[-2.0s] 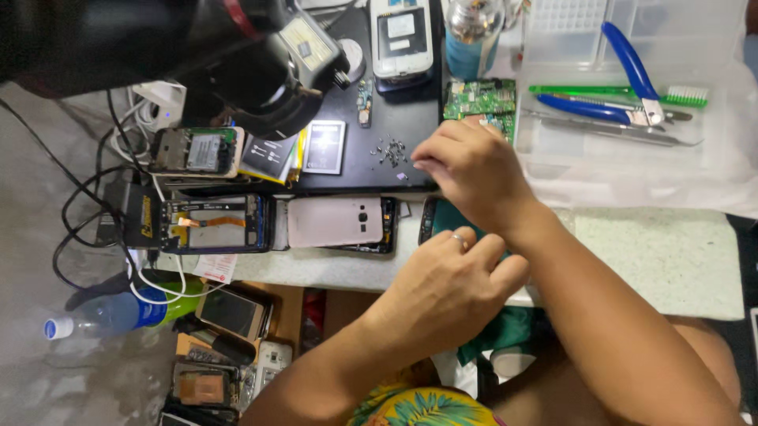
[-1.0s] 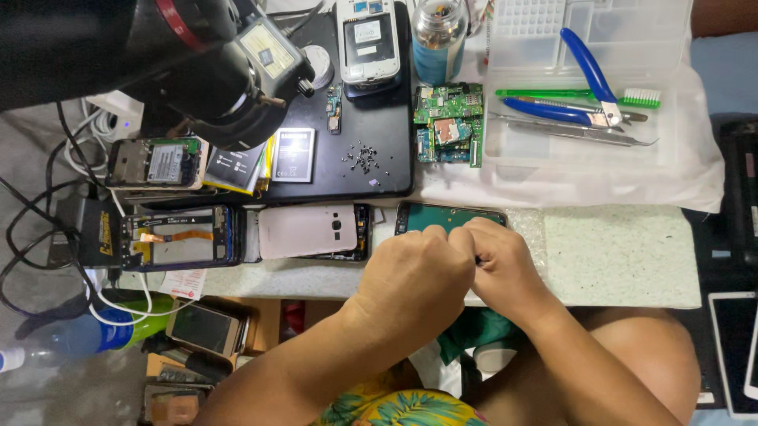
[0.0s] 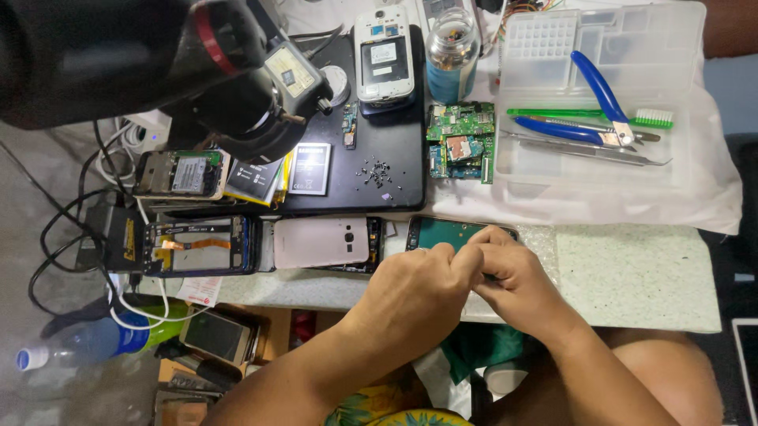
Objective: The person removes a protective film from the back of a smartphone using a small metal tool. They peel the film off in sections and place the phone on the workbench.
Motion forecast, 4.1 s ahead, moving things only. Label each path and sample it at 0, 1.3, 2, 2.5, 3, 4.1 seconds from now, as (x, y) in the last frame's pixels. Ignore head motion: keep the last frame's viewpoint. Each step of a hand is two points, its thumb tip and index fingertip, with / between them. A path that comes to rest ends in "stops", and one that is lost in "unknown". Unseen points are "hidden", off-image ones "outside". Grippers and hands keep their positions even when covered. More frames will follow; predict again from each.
left hand: (454, 281)/(459, 270) (453, 284)/(459, 265) (454, 272)/(446, 269) (451, 273)/(444, 270) (448, 267)/(441, 266) (416, 282)/(409, 282)
right hand: (464, 284)/(461, 274) (467, 278)/(463, 258) (475, 274)/(465, 258) (469, 274)/(464, 260) (462, 276)/(461, 261) (428, 215)/(428, 198)

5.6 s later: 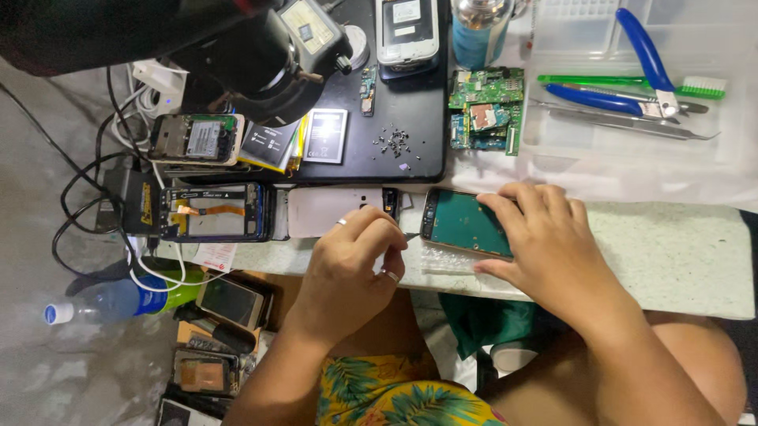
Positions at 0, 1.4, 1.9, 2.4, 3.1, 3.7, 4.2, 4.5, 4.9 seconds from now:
smartphone with exposed green board: (476, 225) (489, 227) (489, 229) (488, 227) (507, 231) (504, 236) (495, 230) stops
small metal screwdriver: (411, 238) (426, 217) hidden hidden hidden hidden hidden hidden (457, 194)
left hand: (392, 253)/(395, 245) (414, 235)/(416, 230) (427, 225)/(436, 214) (436, 208)/(445, 196) (438, 221)/(447, 210) (437, 214)/(450, 197) (436, 219)/(450, 208) (439, 215)/(445, 206) (455, 209)/(437, 187)
right hand: (479, 271)/(486, 199) (498, 266)/(486, 197) (498, 267)/(485, 198) (497, 267)/(483, 197) (432, 208)/(446, 201) (437, 215)/(457, 193) (455, 213)/(496, 145) (487, 211)/(513, 141) (483, 208)/(490, 156)

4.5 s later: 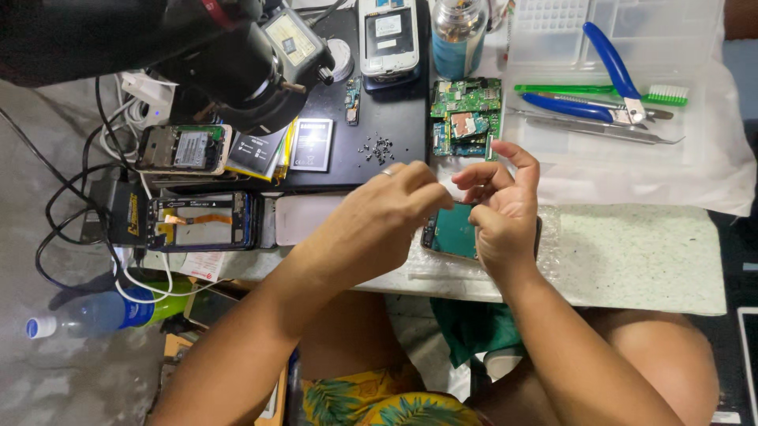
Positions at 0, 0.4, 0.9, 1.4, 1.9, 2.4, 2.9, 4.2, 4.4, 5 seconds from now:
small metal screwdriver: hidden (443, 198) (443, 192) (432, 200) (421, 207) (420, 215) hidden (418, 226) (419, 226) hidden
left hand: (425, 218)/(430, 209) (441, 212)/(423, 191) (420, 209)/(436, 190) (425, 194)/(424, 191) (416, 186)/(410, 182) (415, 212)/(409, 214) (413, 239)/(408, 246) (402, 238)/(405, 233) (410, 230)/(408, 226) (416, 233)/(435, 226)
right hand: (473, 214)/(495, 145) (470, 211)/(474, 161) (467, 208)/(461, 177) (455, 211)/(442, 196) (434, 220)/(433, 208) (428, 214)/(433, 207) (398, 142)/(403, 140) (434, 244)/(433, 221) (433, 243)/(434, 222) (432, 244)/(443, 221)

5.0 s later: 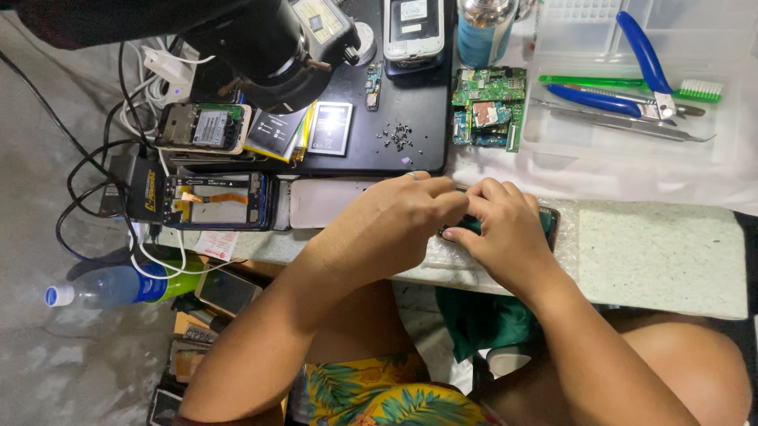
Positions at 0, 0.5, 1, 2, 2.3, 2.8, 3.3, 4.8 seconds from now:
left hand: (430, 225)/(450, 219) (449, 218)/(449, 201) (438, 215)/(440, 207) (436, 216)/(448, 208) (435, 217)/(452, 202) (437, 229)/(457, 212) (443, 219)/(453, 208) (447, 209)/(439, 200)
right hand: (445, 238)/(457, 216) (447, 236)/(456, 210) (439, 222)/(446, 207) (435, 225)/(448, 213) (434, 226)/(451, 206) (433, 226)/(450, 205) (445, 225)/(446, 210) (474, 221)/(468, 210)

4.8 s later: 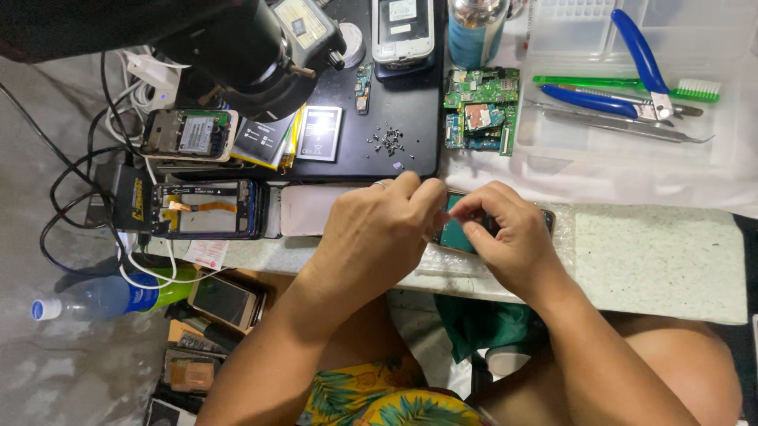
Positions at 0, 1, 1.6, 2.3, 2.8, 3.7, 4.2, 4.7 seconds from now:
small metal screwdriver: hidden (429, 224) (430, 233) (433, 242) (437, 245) hidden hidden hidden
left hand: (438, 214)/(430, 205) (417, 227)/(413, 228) (419, 246)/(418, 244) (412, 255)/(415, 253) (416, 257)/(419, 253) (443, 246)/(449, 232) (435, 227)/(435, 220) (427, 246)/(437, 229)
right hand: (466, 225)/(460, 214) (437, 226)/(445, 218) (409, 123)/(410, 116) (455, 249)/(454, 230) (453, 249)/(452, 226) (449, 248)/(452, 231) (447, 246)/(443, 234) (438, 244)/(444, 226)

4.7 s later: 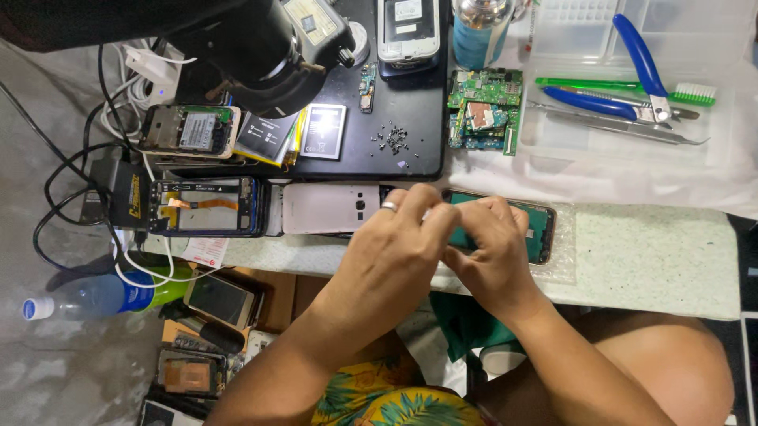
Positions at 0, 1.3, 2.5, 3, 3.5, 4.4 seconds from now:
left hand: (427, 245)/(439, 228) (438, 236)/(457, 209) (446, 220)/(432, 219) (437, 247)/(422, 258) (428, 266)/(424, 272) (437, 260)/(433, 269)
right hand: (436, 244)/(442, 227) (446, 244)/(444, 222) (439, 244)/(441, 228) (441, 224)/(449, 218) (389, 133)/(398, 129) (485, 225)/(490, 207)

